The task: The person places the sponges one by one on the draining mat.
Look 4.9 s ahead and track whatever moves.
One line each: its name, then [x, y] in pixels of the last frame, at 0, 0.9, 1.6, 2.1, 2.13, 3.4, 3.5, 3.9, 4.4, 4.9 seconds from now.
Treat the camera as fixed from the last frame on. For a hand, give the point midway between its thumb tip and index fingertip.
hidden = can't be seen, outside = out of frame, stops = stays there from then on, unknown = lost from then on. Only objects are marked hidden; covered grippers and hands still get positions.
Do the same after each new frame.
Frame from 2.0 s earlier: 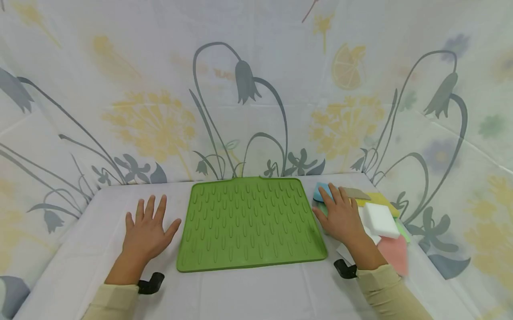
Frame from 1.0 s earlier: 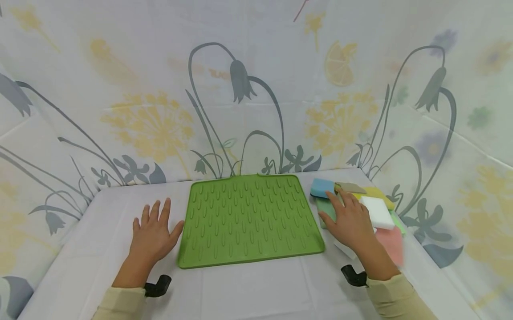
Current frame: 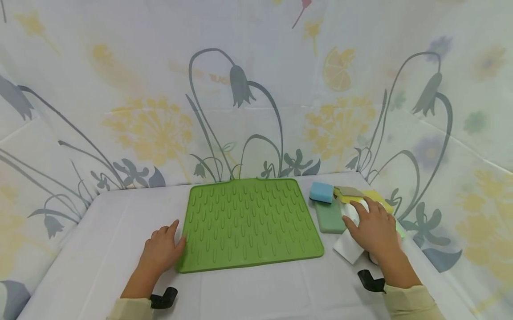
white sponge: [374, 214] [371, 213] [359, 202] [335, 196] [333, 196] [283, 192] [282, 192] [271, 194] [260, 193] [247, 192]
right hand: [349, 210] [365, 212] [357, 203] [334, 199] [332, 199] [283, 197] [280, 197] [271, 197] [260, 197] [247, 196]

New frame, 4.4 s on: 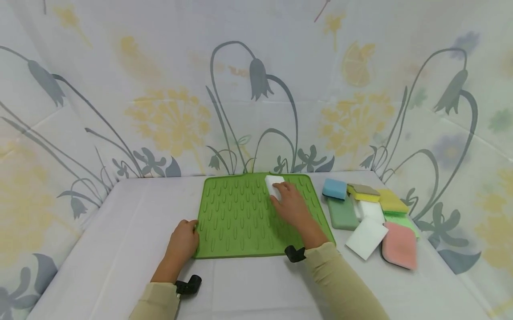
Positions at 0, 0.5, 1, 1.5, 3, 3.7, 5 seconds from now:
white sponge: [275, 187] [262, 185] [253, 186] [243, 186] [220, 188] [216, 193] [215, 193]
right hand: [274, 190] [261, 189] [253, 189] [243, 189] [217, 190] [213, 197] [226, 190]

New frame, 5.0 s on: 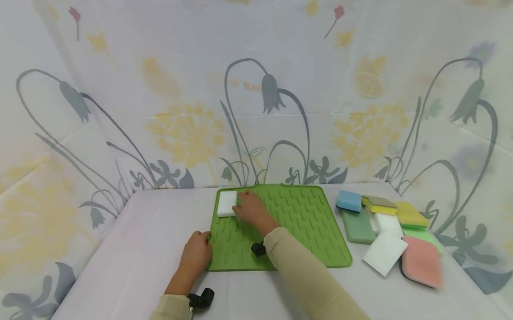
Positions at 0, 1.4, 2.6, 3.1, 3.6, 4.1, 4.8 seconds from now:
right hand: [238, 200] [288, 197] [328, 195] [334, 196] [337, 196] [337, 196] [328, 195]

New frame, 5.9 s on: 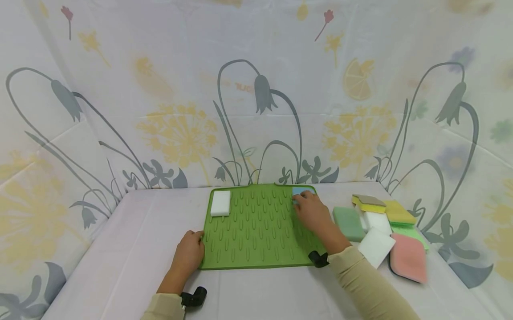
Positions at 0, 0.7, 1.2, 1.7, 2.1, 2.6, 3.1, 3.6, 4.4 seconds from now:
blue sponge: [301, 196] [284, 202] [271, 206] [259, 212] [253, 214] [241, 219] [231, 223] [223, 227] [216, 231]
right hand: [295, 202] [277, 208] [264, 213] [254, 219] [247, 222] [234, 227] [223, 231] [216, 235] [210, 239]

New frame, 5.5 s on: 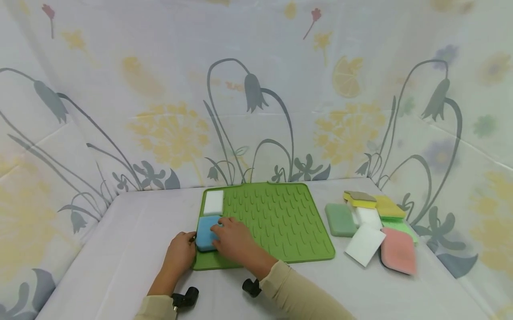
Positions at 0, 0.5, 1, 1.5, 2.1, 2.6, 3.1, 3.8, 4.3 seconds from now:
right hand: [215, 234] [230, 227] [247, 222] [265, 220] [286, 218] [307, 217] [322, 216] [331, 219] [331, 218]

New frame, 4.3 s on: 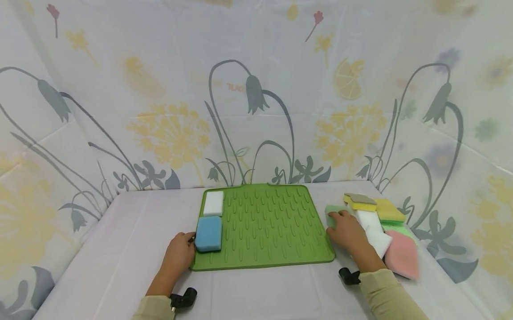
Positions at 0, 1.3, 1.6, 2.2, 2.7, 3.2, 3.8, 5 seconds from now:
sage green sponge: [339, 219] [321, 209] [313, 205] [299, 201] [286, 198] [277, 197] [266, 196] [247, 197]
right hand: [331, 220] [318, 211] [309, 208] [296, 205] [283, 203] [273, 202] [263, 201] [244, 200]

